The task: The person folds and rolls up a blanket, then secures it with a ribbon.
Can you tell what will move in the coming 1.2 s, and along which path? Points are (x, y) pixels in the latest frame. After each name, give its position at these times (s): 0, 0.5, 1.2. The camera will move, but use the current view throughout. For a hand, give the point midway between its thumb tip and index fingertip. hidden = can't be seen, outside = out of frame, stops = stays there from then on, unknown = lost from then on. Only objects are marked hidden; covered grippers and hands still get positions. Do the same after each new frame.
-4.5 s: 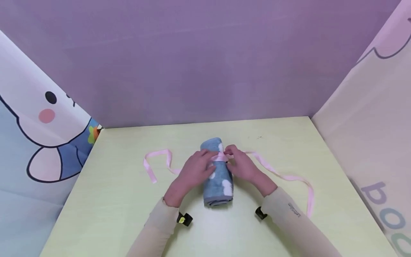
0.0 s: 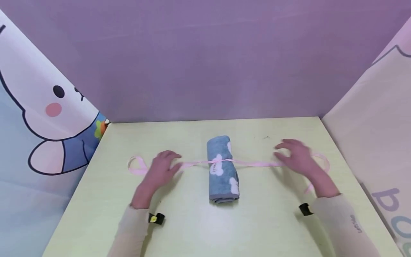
left hand: (180, 160) (206, 165) (204, 159)
right hand: (275, 151) (237, 164) (240, 162)

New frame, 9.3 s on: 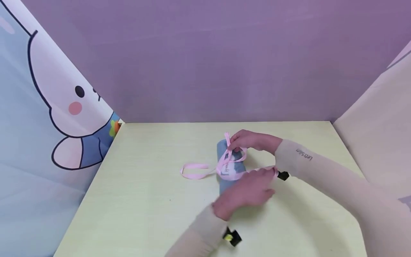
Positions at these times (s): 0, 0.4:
left hand: (274, 178) (274, 191)

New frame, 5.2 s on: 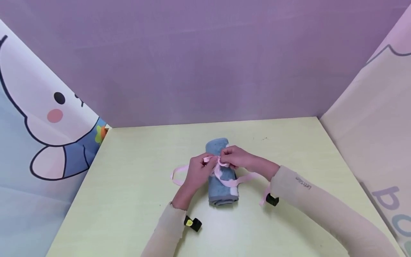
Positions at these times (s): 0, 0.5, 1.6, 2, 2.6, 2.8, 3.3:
left hand: (216, 161) (213, 162) (218, 167) (223, 166) (219, 167) stops
right hand: (221, 162) (226, 160) (226, 168) stops

